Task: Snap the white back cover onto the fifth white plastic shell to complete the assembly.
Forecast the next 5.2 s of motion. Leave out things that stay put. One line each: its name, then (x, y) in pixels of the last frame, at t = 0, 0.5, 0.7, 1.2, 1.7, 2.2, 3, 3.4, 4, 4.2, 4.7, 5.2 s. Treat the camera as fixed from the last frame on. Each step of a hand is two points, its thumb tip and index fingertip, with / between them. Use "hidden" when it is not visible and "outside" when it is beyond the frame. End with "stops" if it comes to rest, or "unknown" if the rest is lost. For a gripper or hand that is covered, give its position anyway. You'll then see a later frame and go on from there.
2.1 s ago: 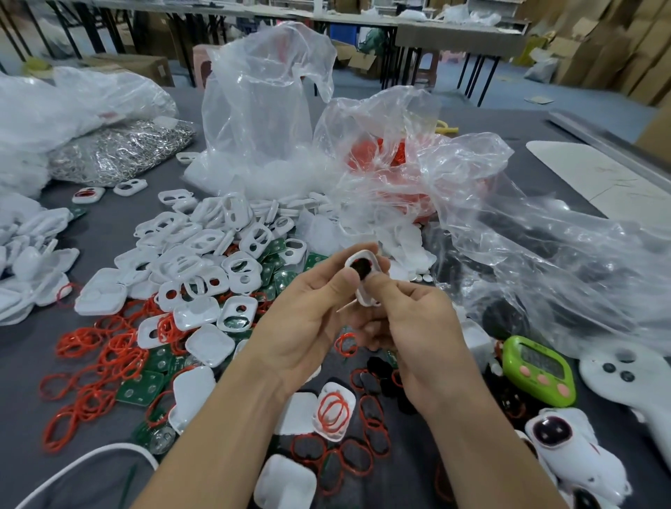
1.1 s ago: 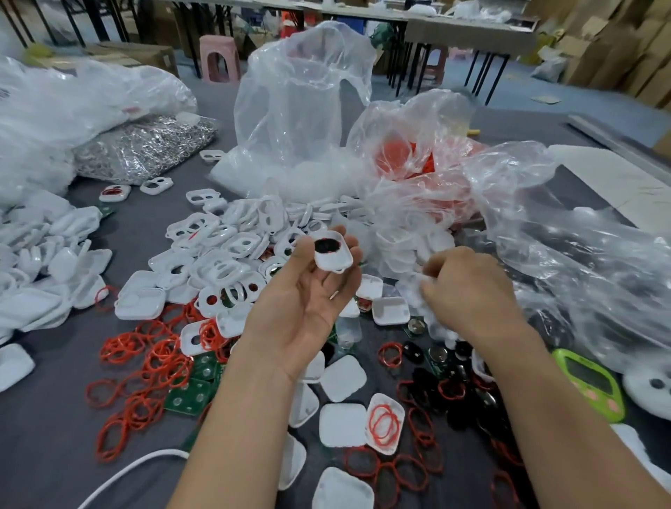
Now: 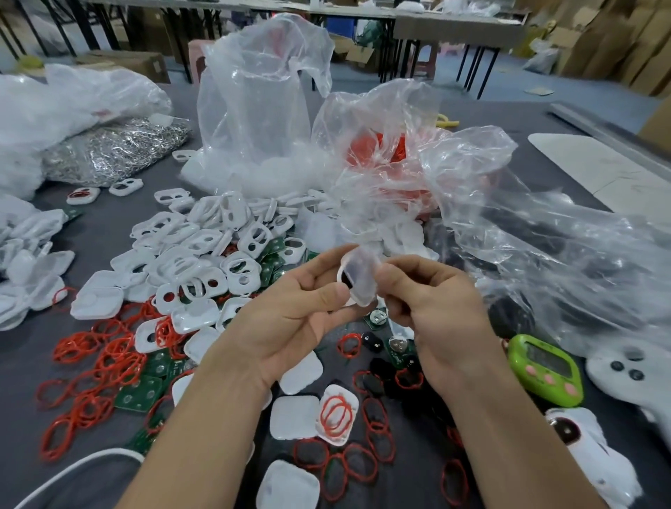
white plastic shell with black lens: (352, 278) (351, 274) (352, 284) (356, 311) (360, 315) (357, 293) (348, 277) (347, 277) (255, 240) (252, 239) (255, 239) (258, 238)
translucent plastic insert: (362, 273) (393, 268) (393, 284) (358, 311) (362, 313) (357, 293) (348, 279) (347, 278) (254, 239) (252, 238) (255, 238) (258, 237)
small white plastic cover: hidden hidden hidden hidden hidden hidden hidden hidden (309, 294) (330, 297) hidden hidden
left hand: (353, 290)/(366, 253) (345, 278)/(362, 248) (342, 263)/(374, 264) (350, 274)/(390, 289) (355, 276)/(392, 290) (344, 267)/(382, 279) (334, 259)/(369, 254) (335, 259)/(366, 257) (237, 229)/(267, 223) (230, 227)/(265, 223) (237, 229)/(268, 224) (242, 227)/(272, 224)
right hand: (371, 272)/(373, 276) (399, 261)/(402, 260) (403, 282)/(397, 275) (363, 291)/(371, 285) (364, 287)/(360, 288) (383, 275)/(378, 269) (356, 293)/(345, 251) (353, 297)/(338, 257) (318, 284)/(306, 284) (331, 281)/(315, 282) (286, 320)/(283, 313) (267, 311)/(287, 309)

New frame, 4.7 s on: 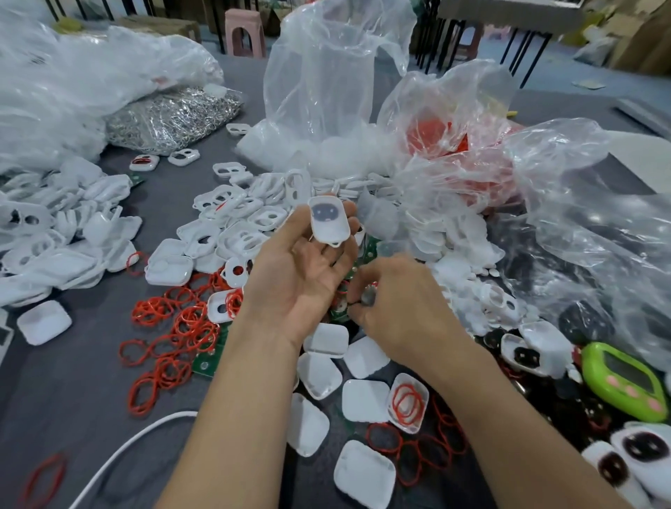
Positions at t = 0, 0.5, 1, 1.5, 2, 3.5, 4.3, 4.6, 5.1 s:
white plastic shell with black lens: (328, 220) (334, 220) (325, 220) (398, 263) (428, 292) (438, 294) stops
translucent plastic insert: (328, 219) (334, 219) (325, 218) (398, 262) (425, 291) hidden hidden hidden hidden
green circuit board: hidden hidden (348, 296) (459, 268) (453, 285) (440, 290) stops
left hand: (314, 209)/(340, 206) (320, 207)/(348, 207) (310, 203)/(337, 202) (388, 243)/(413, 248) (425, 264)/(456, 271) (434, 266)/(467, 274) (434, 271)/(466, 281) (434, 269)/(467, 278) (433, 268)/(467, 275)
right hand: (350, 304)/(349, 298) (334, 294)/(353, 293) (340, 302)/(348, 290) (466, 265)/(468, 257) (460, 268)/(467, 265) (449, 264)/(451, 265) (445, 273)/(446, 272) (444, 272)/(446, 271) (469, 248)/(468, 257)

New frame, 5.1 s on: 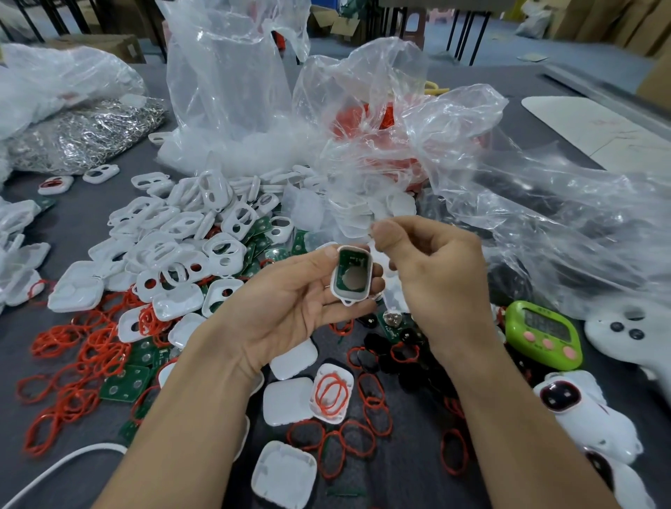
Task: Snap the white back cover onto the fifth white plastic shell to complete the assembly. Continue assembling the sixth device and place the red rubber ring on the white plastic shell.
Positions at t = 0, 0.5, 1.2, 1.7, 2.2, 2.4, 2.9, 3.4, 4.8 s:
white plastic shell with black lens: (351, 275) (350, 273) (349, 280) (346, 277) (341, 276) (346, 276) (334, 272) (324, 272) (334, 272)
green circuit board: (352, 271) (350, 269) (349, 277) (347, 274) (342, 272) (346, 272) (335, 269) (325, 269) (334, 269)
left hand: (341, 250)/(376, 253) (345, 267)/(374, 251) (345, 275)/(371, 260) (346, 271)/(372, 257) (342, 270)/(363, 258) (346, 271)/(370, 258) (336, 265)/(356, 252) (333, 271)/(342, 250) (326, 281)/(347, 248)
right hand: (371, 225)/(371, 234) (358, 259)/(342, 245) (356, 275)/(341, 257) (361, 270)/(343, 257) (340, 286)/(335, 254) (339, 290)/(335, 255) (365, 263)/(363, 239) (399, 271)/(389, 252) (384, 264)/(389, 247)

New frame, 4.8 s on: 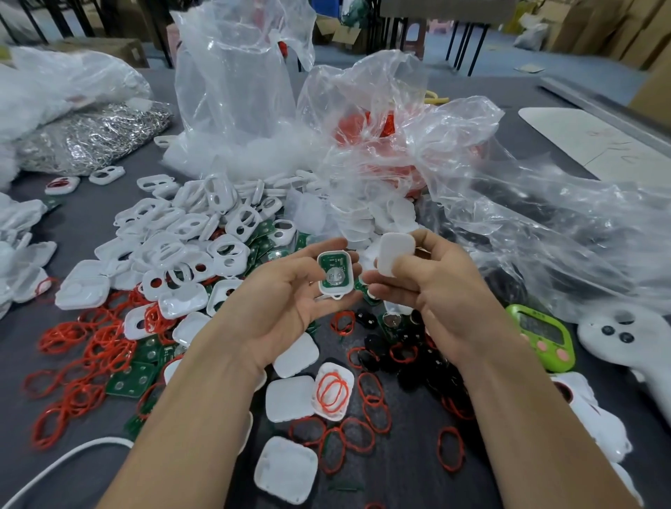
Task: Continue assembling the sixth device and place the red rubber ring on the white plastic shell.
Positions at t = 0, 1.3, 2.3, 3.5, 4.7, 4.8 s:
white plastic shell with black lens: (335, 274) (339, 279) (349, 265) (344, 272) stops
white back cover: (395, 255) (341, 276) (349, 263) (344, 270) stops
left hand: (327, 283)/(348, 251) (328, 262)/(359, 254) (344, 258)/(350, 236) (342, 258)/(345, 245) (347, 265)/(343, 240) (358, 273)/(360, 243)
right hand: (385, 266)/(389, 250) (342, 254)/(332, 244) (358, 245)/(343, 245) (353, 277)/(342, 267) (359, 282)/(350, 286) (357, 283)/(350, 292)

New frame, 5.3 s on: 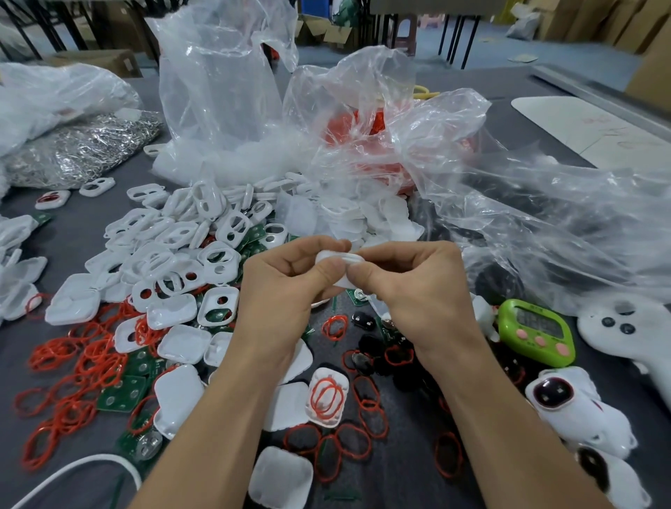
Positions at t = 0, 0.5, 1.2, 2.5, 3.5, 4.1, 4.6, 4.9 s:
white plastic shell with black lens: (340, 270) (335, 272) (338, 266) (346, 282) (344, 282) (349, 279) (345, 273) (349, 273)
left hand: (343, 262)/(345, 252) (336, 262)/(339, 254) (341, 273)/(339, 239) (345, 270)/(359, 249) (336, 265)/(346, 250) (335, 265)/(356, 254) (324, 258)/(345, 256) (342, 266)/(351, 245)
right hand: (344, 265)/(346, 256) (343, 280)/(339, 269) (349, 263)/(344, 266) (348, 276)/(353, 281) (343, 267)/(348, 276) (346, 289)/(339, 272) (349, 284)/(336, 269) (351, 267)/(340, 264)

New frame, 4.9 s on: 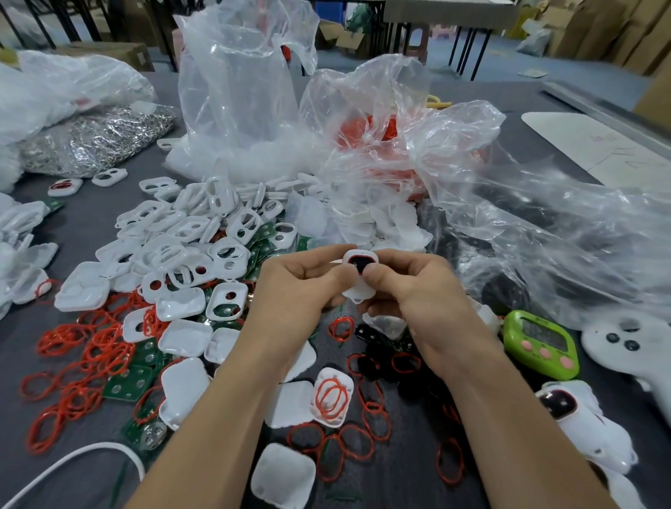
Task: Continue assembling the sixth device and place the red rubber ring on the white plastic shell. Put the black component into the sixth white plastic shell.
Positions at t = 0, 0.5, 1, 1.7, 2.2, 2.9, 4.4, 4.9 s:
white plastic shell with black lens: (360, 275) (367, 267) (567, 401) (563, 425) stops
empty white shell with oval opening: hidden hidden hidden hidden hidden hidden (236, 246) (295, 271)
red rubber ring: hidden hidden hidden hidden hidden (319, 295) (319, 295) (345, 263)
left hand: (353, 268)/(363, 248) (362, 257)/(360, 243) (534, 352)/(559, 371) (441, 285)/(454, 275) (323, 267)/(314, 237) (277, 273)/(282, 237) (250, 249)/(237, 241) (300, 284)/(311, 256)
right hand: (361, 269)/(350, 266) (366, 261)/(355, 259) (562, 386)/(586, 379) (564, 394)/(567, 372) (401, 288)/(374, 256) (363, 261)/(348, 244) (272, 336)/(265, 315) (344, 258)/(341, 253)

